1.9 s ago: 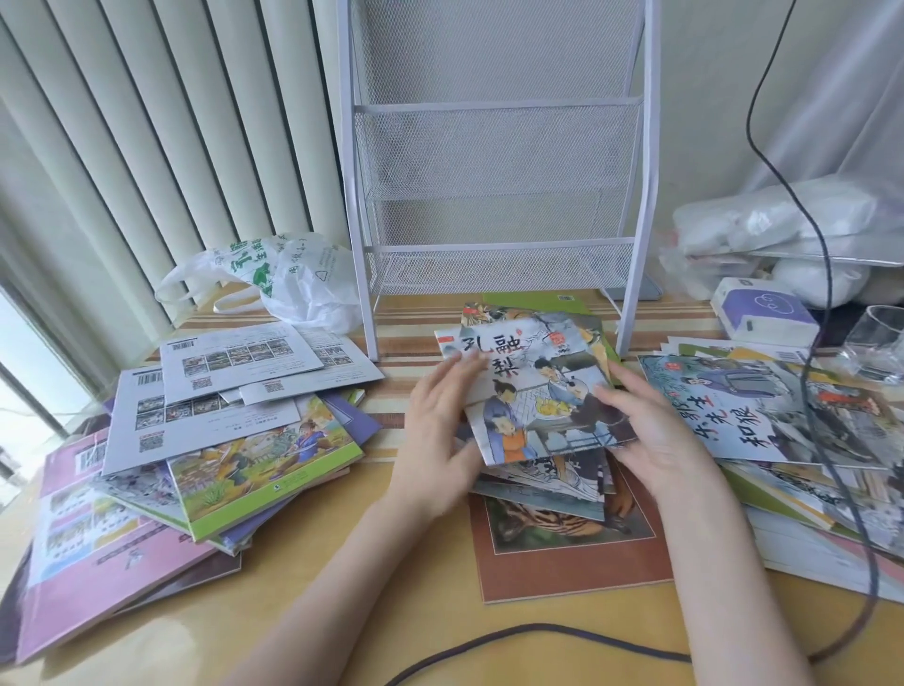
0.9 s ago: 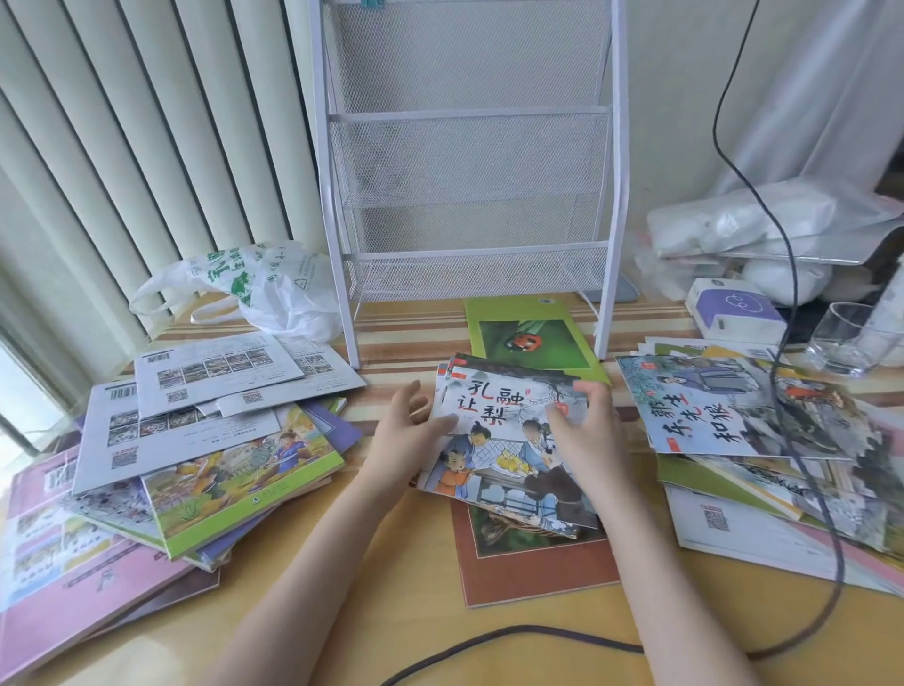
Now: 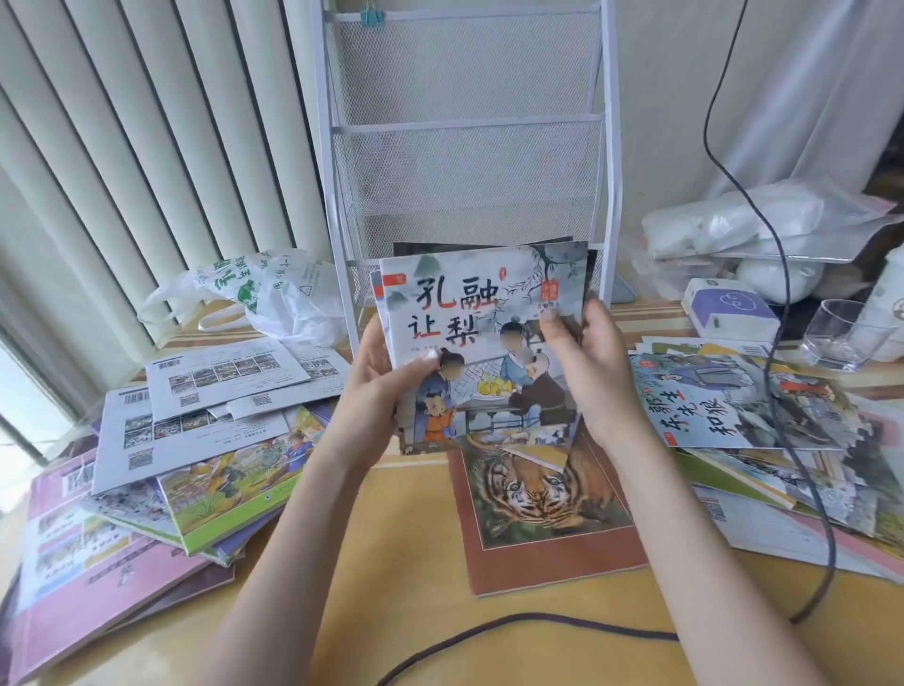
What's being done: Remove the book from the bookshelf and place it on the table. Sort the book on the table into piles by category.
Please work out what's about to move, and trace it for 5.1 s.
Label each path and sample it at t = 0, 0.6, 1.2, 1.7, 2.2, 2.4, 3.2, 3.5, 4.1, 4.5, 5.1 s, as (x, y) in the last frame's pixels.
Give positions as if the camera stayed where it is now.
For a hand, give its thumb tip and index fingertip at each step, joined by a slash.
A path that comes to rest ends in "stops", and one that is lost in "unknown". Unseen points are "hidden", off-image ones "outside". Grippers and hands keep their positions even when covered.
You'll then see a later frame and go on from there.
picture book stack with 孔融让梨 cover: (483, 349) (462, 399) (481, 459) (467, 454) stops
picture book bunch with 哪吒闹海 cover: (215, 397) (215, 397) (215, 397) (215, 397) (201, 398) (192, 398) (160, 396) (173, 389) (180, 329) (224, 398) (240, 392)
left hand: (439, 360)/(430, 314) (430, 369)/(401, 379) (457, 423)/(389, 380) (268, 387)/(234, 362) (162, 424)/(109, 404) (138, 434)/(94, 396) (164, 409)/(99, 341) (175, 393)/(159, 366) (115, 348)/(120, 349) (186, 359)/(170, 393) (111, 304)/(172, 347)
right hand: (540, 314)/(541, 303) (492, 373)/(516, 376) (498, 428)/(552, 403) (381, 385)/(396, 344) (252, 416)/(257, 371) (278, 392)/(255, 364) (233, 394)/(225, 386) (236, 383)/(235, 373) (281, 232)/(299, 251) (281, 259)/(262, 302) (275, 319)/(280, 341)

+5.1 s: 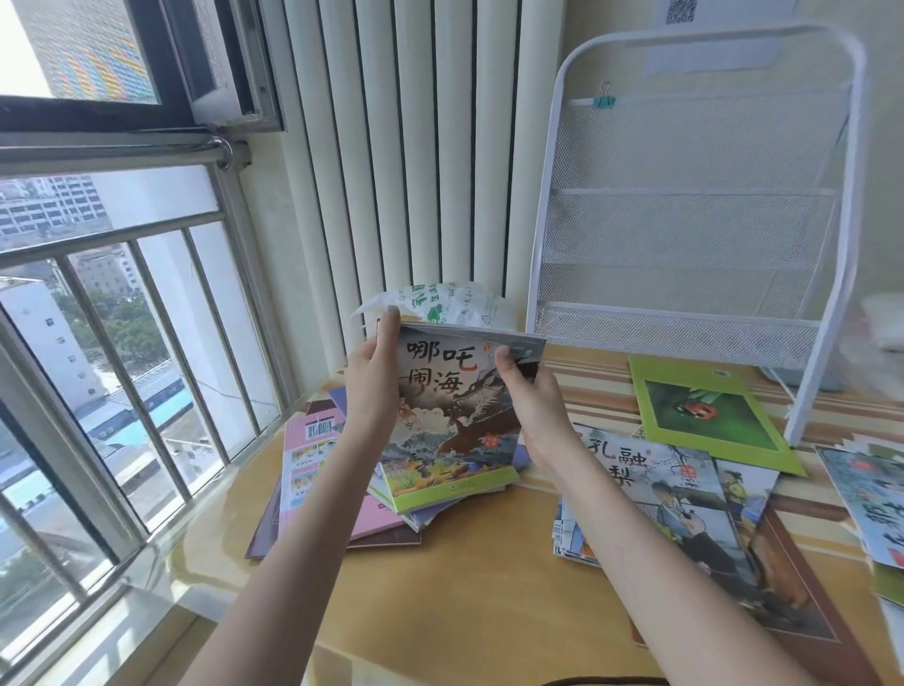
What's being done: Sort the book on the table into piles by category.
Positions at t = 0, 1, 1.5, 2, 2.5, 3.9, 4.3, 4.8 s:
picture book bunch with 哪吒闹海 cover: (459, 392) (660, 502) (653, 510) stops
green 成语填字 book with purple book: (445, 474) (445, 474) (429, 438) (420, 433) (411, 363) (356, 325) (367, 326) (368, 332)
left hand: (397, 308)/(418, 346) (611, 462)/(568, 461) (519, 478)/(463, 422) (481, 445)/(462, 427) (407, 367)/(398, 375) (347, 323)/(346, 330) (355, 322)/(350, 334) (353, 328)/(350, 342)
right hand: (496, 339)/(488, 358) (680, 447)/(724, 444) (563, 419)/(563, 382) (492, 387)/(492, 404) (506, 417)/(498, 413) (479, 441)/(457, 411) (419, 477)/(437, 446) (388, 489)/(421, 436)

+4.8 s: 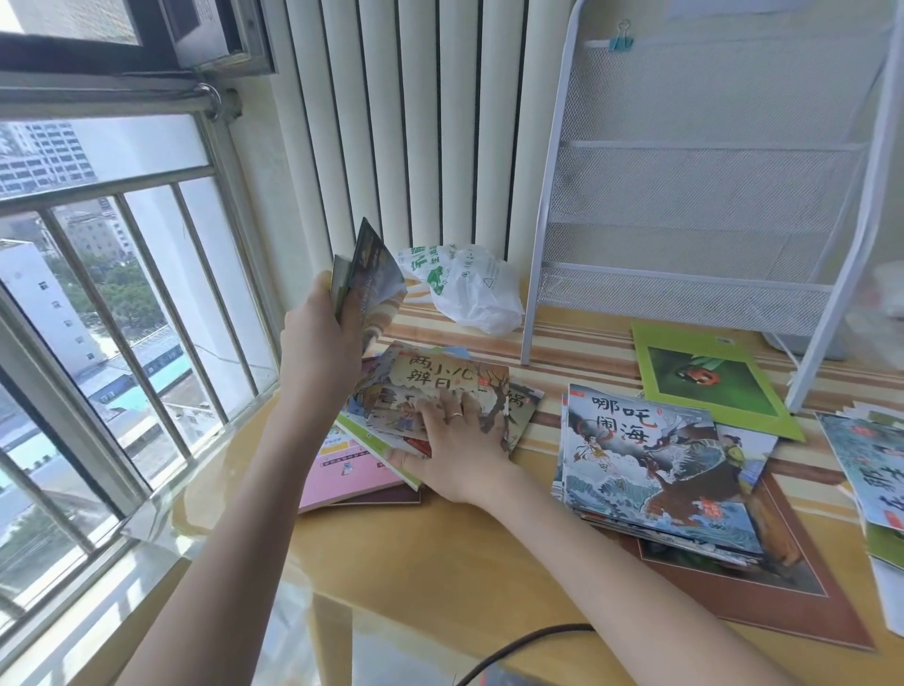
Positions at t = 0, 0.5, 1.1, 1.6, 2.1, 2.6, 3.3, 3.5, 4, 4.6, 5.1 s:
green 成语填字 book with purple book: (367, 283) (363, 283) (404, 393) (433, 428) stops
picture book bunch with 两小儿辩日 cover: (441, 396) (463, 402) (482, 288) (414, 407) (448, 347) (445, 375) (623, 390) (671, 455) (669, 456) (640, 443) (697, 468)
left hand: (351, 283)/(347, 299) (348, 283)/(344, 299) (465, 401)/(434, 398) (391, 396)/(379, 406) (434, 366)/(420, 333) (384, 287)/(393, 300) (587, 345)/(546, 335) (632, 411)/(586, 394) (605, 392)/(567, 387) (579, 401)/(558, 368) (636, 419)/(597, 385)
right hand: (387, 448)/(421, 398) (441, 440)/(423, 386) (518, 300)/(510, 276) (380, 455)/(377, 404) (510, 285)/(519, 279) (504, 282)/(487, 301) (641, 339)/(694, 326) (682, 410)/(747, 399) (678, 430)/(714, 406) (638, 440)/(650, 397) (834, 476)/(866, 413)

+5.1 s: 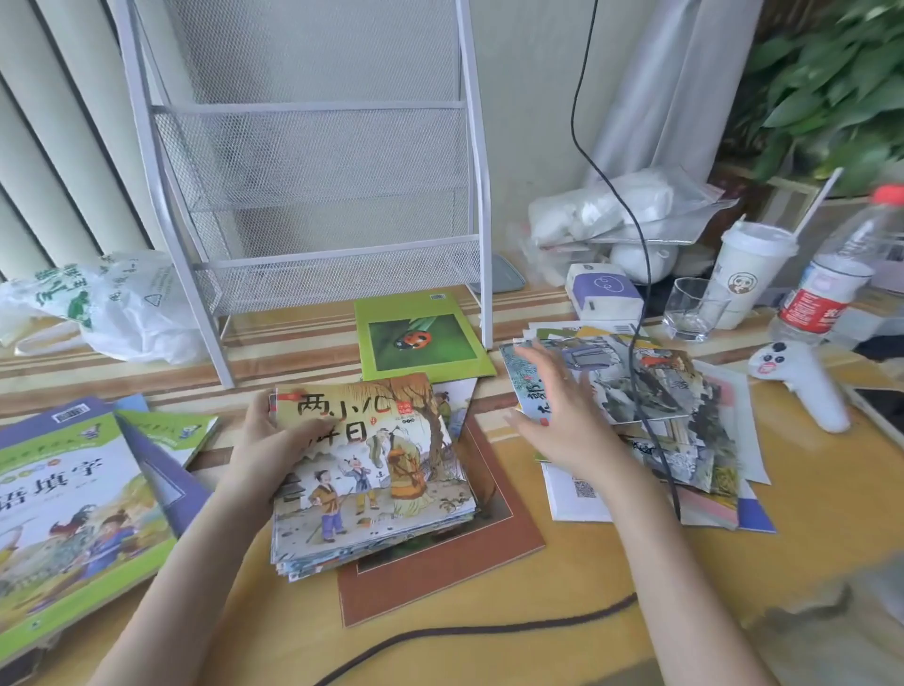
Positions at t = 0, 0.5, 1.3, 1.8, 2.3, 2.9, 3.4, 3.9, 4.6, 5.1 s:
picture book bunch with 东郭先生和狼 cover: (607, 382) (593, 377) (584, 378) (554, 335) (508, 325) (501, 381) (507, 382) (534, 349) (560, 388) (577, 403)
yellow book with green book: hidden hidden hidden (647, 363) (647, 363) (610, 361) (612, 364) hidden hidden hidden
left hand: (338, 418)/(299, 392) (361, 400)/(322, 337) (521, 386)/(515, 399) (524, 314)/(543, 318) (497, 343)/(484, 325) (467, 353)/(463, 345) (465, 352)/(461, 332) (498, 319)/(443, 293) (510, 281)/(531, 300) (514, 285)/(520, 275)
right hand: (503, 406)/(513, 343) (562, 405)/(559, 377) (571, 387)/(583, 370) (562, 382)/(564, 333) (557, 366)/(561, 337) (596, 372)/(626, 362) (639, 345)/(628, 362) (592, 323)/(606, 313) (630, 262)/(610, 276) (690, 293)/(657, 311)

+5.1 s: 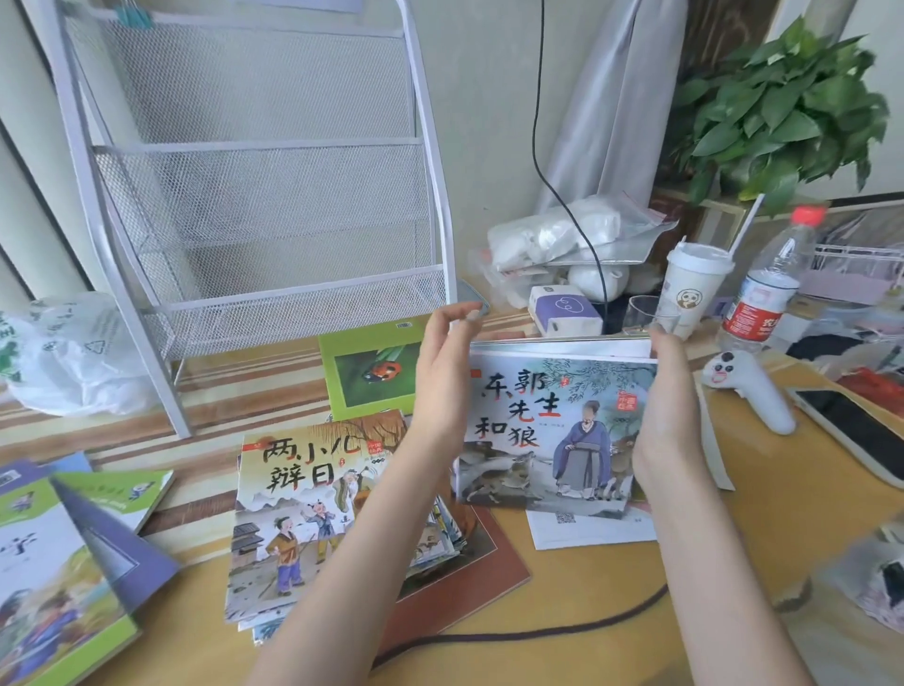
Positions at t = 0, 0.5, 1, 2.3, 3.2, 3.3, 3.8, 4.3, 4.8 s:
picture book bunch with 东郭先生和狼 cover: (551, 429) (559, 435) (560, 434) (563, 441) (578, 392) (589, 391) (536, 433) (532, 435) (504, 380)
gray 嫦娥奔月 picture book: hidden hidden hidden (461, 347) (508, 326) (511, 330) hidden hidden hidden
left hand: (483, 317)/(488, 306) (486, 328)/(503, 293) (457, 308)/(523, 330) (375, 305)/(380, 298) (458, 343)/(463, 366) (468, 344)/(463, 388) (439, 307)/(499, 359) (470, 339)/(499, 311) (447, 298)/(436, 306)
right hand: (648, 316)/(620, 335) (650, 348)/(621, 333) (663, 350)/(642, 365) (669, 357)/(634, 397) (704, 365)/(660, 365) (706, 365)/(661, 362) (647, 323)/(607, 357) (624, 335)/(592, 365) (549, 308)/(564, 320)

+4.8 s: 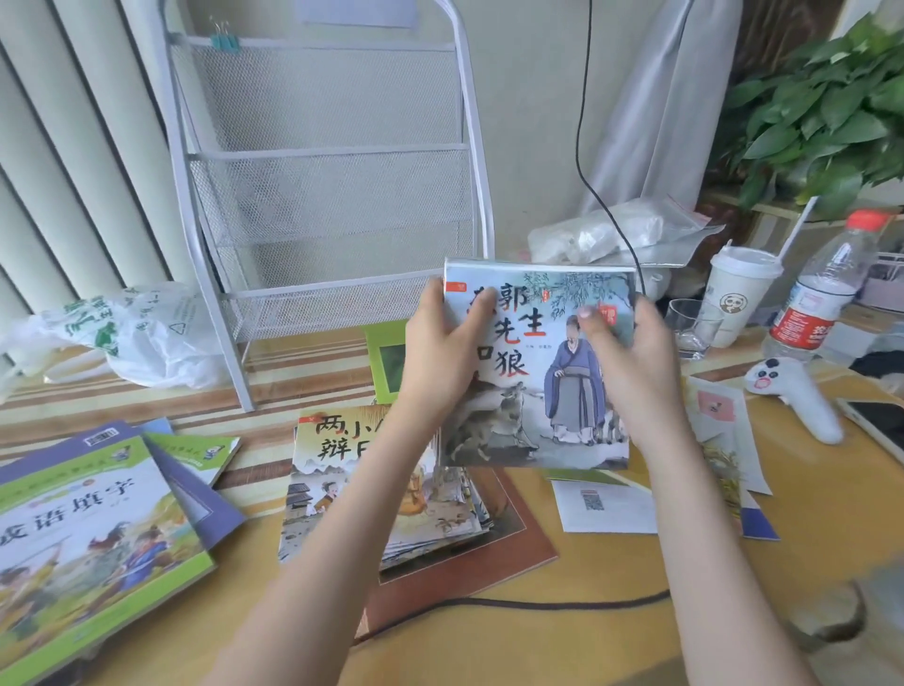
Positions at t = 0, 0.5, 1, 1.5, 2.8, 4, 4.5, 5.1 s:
picture book bunch with 东郭先生和狼 cover: (537, 365) (385, 478) (369, 474) stops
yellow book with green book: hidden (614, 416) (614, 416) (608, 412) (585, 395) (601, 348) (584, 386) (562, 435)
white-backed booklet bunch: hidden (724, 428) (724, 428) (722, 407) (697, 407) (707, 390) (692, 395) (673, 401)
left hand: (487, 290)/(477, 298) (345, 421)/(279, 401) (520, 384)/(493, 331) (680, 503)/(658, 420) (683, 508)/(661, 417) (612, 366)/(583, 389) unknown
right hand: (582, 301)/(597, 314) (411, 411)/(447, 401) (570, 411)/(545, 387) (715, 428)/(701, 398) (665, 389)/(653, 393) (725, 336)/(720, 345) unknown

